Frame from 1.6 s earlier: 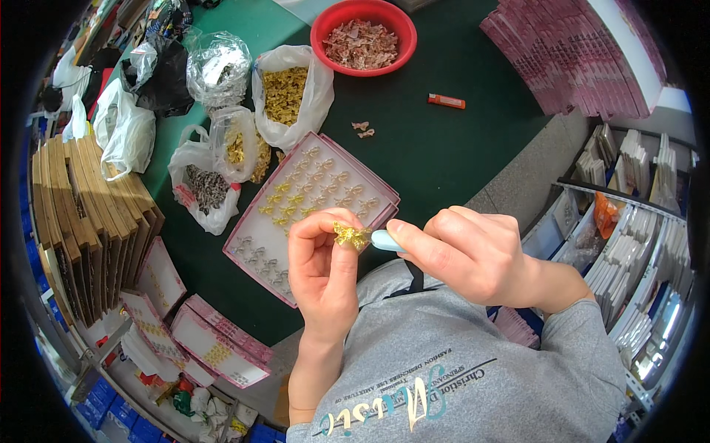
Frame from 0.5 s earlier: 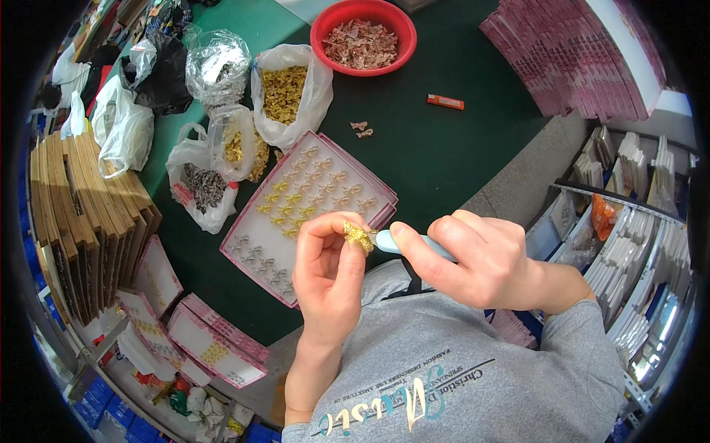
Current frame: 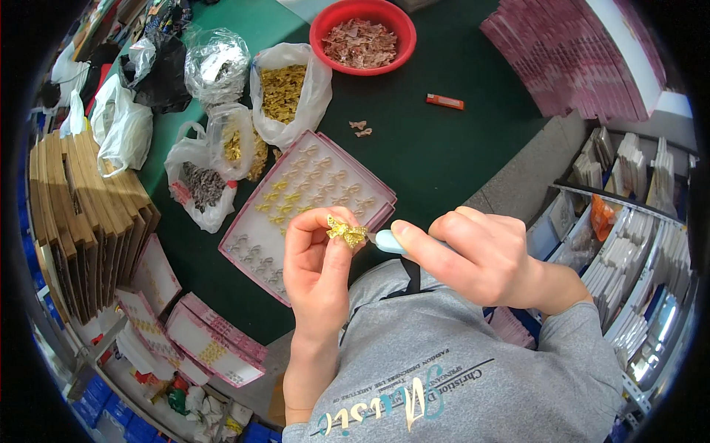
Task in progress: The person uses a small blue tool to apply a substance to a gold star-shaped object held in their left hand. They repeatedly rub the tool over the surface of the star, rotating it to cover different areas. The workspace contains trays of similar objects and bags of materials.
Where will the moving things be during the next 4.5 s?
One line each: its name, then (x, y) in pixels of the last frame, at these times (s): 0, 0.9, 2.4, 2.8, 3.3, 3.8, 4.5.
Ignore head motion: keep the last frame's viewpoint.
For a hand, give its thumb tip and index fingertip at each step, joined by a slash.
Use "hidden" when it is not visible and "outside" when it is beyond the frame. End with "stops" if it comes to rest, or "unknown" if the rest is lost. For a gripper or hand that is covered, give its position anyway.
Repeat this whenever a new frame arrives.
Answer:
gold bow-shaped ornament: (347, 233) (355, 236) (360, 233) (359, 237) (332, 260) (302, 304) (308, 305)
light blue craft knife: (399, 244) (399, 243) (437, 216) (414, 198) (398, 203) (334, 264) (315, 271)
left hand: (346, 238)/(337, 221) (353, 240)/(344, 227) (355, 238)/(349, 218) (357, 242)/(350, 223) (332, 264)/(321, 249) (300, 307)/(290, 279) (289, 312)/(289, 277)
right hand: (431, 254)/(409, 230) (429, 253)/(406, 229) (432, 222)/(415, 205) (423, 226)/(388, 202) (372, 258)/(375, 240) (332, 311)/(317, 299) (313, 295)/(317, 280)

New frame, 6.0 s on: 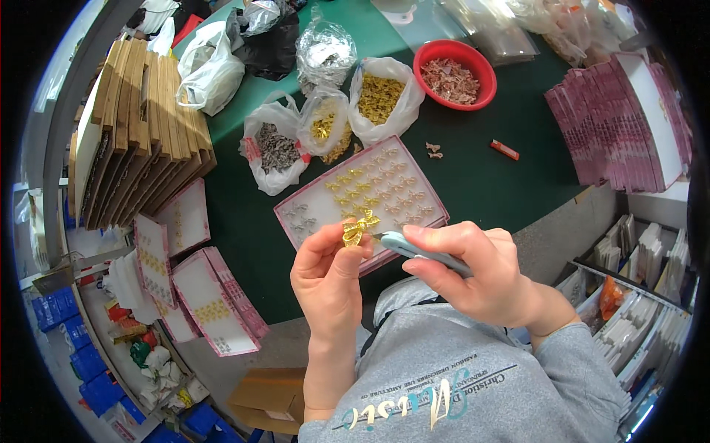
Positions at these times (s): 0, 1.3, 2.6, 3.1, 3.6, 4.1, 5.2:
gold bow-shaped ornament: (359, 227) (370, 231) (380, 232) (379, 232) (379, 234) (382, 234) (387, 233)
left hand: (351, 253)/(340, 225) (360, 252)/(345, 225) (382, 250)/(367, 234) (368, 251)/(363, 227) (366, 250)/(358, 226) (370, 249)/(361, 225) (384, 248)/(375, 232)
right hand: (414, 267)/(417, 234) (425, 273)/(409, 257) (428, 270)/(427, 269) (432, 269)/(426, 266) (428, 272)/(417, 263) (433, 273)/(414, 257) (434, 268)/(430, 265)

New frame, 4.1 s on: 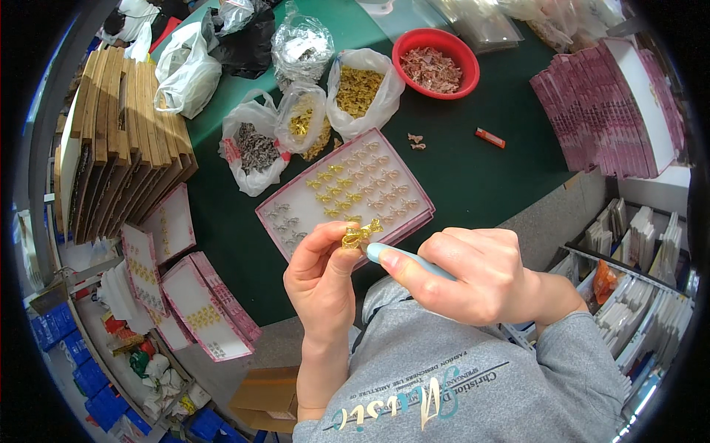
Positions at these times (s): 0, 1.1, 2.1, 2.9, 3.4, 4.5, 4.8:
gold bow-shaped ornament: (361, 234) (366, 233) (369, 231) (372, 228) (373, 228) (390, 226) (390, 224)
light blue craft knife: (414, 260) (418, 258) (417, 261) (419, 257) (422, 256) (475, 172) (470, 154)
left hand: (348, 250)/(339, 226) (363, 248)/(353, 232) (364, 248)/(357, 228) (359, 243)/(353, 221) (362, 245)/(354, 220) (372, 239)/(379, 218) (371, 238)/(378, 217)
right hand: (416, 273)/(393, 259) (416, 268)/(411, 265) (414, 268)/(408, 267) (417, 265)/(407, 262) (420, 265)/(411, 261) (461, 184)/(473, 162) (473, 163)/(473, 144)

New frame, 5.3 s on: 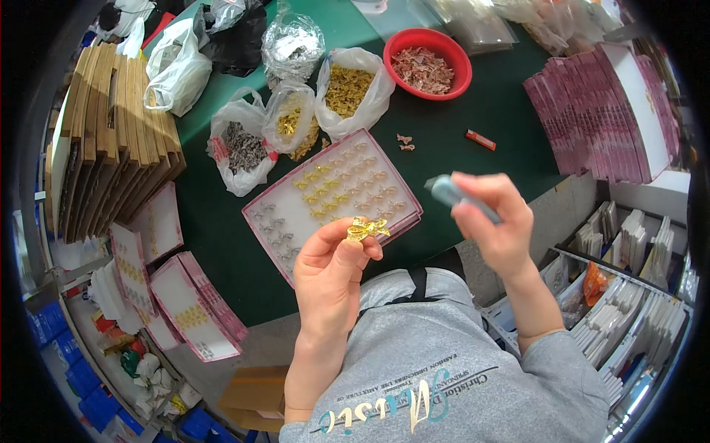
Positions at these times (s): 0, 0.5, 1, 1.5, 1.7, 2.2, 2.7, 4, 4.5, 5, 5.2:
light blue craft knife: (464, 199) (425, 247) (424, 249) (425, 249) (424, 250) (426, 249) (426, 253) (426, 255) (426, 255) (420, 257) (432, 251)
right hand: (453, 211)/(457, 180) (411, 257)/(408, 230) (409, 258)/(406, 231) (411, 257)/(409, 231) (411, 259)/(408, 232) (414, 257)/(412, 230) (413, 257)/(410, 234) (413, 258)/(411, 233) (416, 261)/(414, 237) (414, 263)/(413, 236) (415, 262)/(416, 230)

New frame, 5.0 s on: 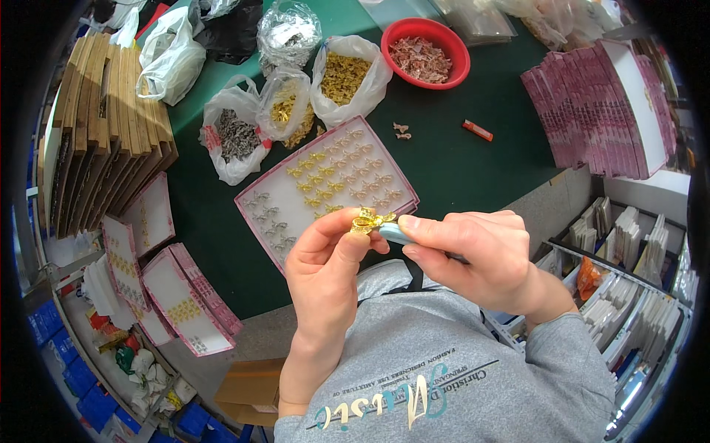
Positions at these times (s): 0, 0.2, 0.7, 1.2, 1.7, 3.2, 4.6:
gold bow-shaped ornament: (372, 220) (371, 225) (360, 221) (350, 231) (349, 233) hidden (349, 230)
light blue craft knife: (422, 244) (434, 237) (422, 239) (415, 249) (409, 249) (403, 251) (383, 246)
left hand: (355, 234)/(361, 209) (360, 237)/(365, 212) (348, 233)/(354, 209) (336, 238)/(342, 216) (334, 236)/(342, 216) unknown
right hand: (415, 250)/(415, 221) (417, 249)/(418, 215) (409, 245)/(401, 213) (402, 257)/(392, 224) stops

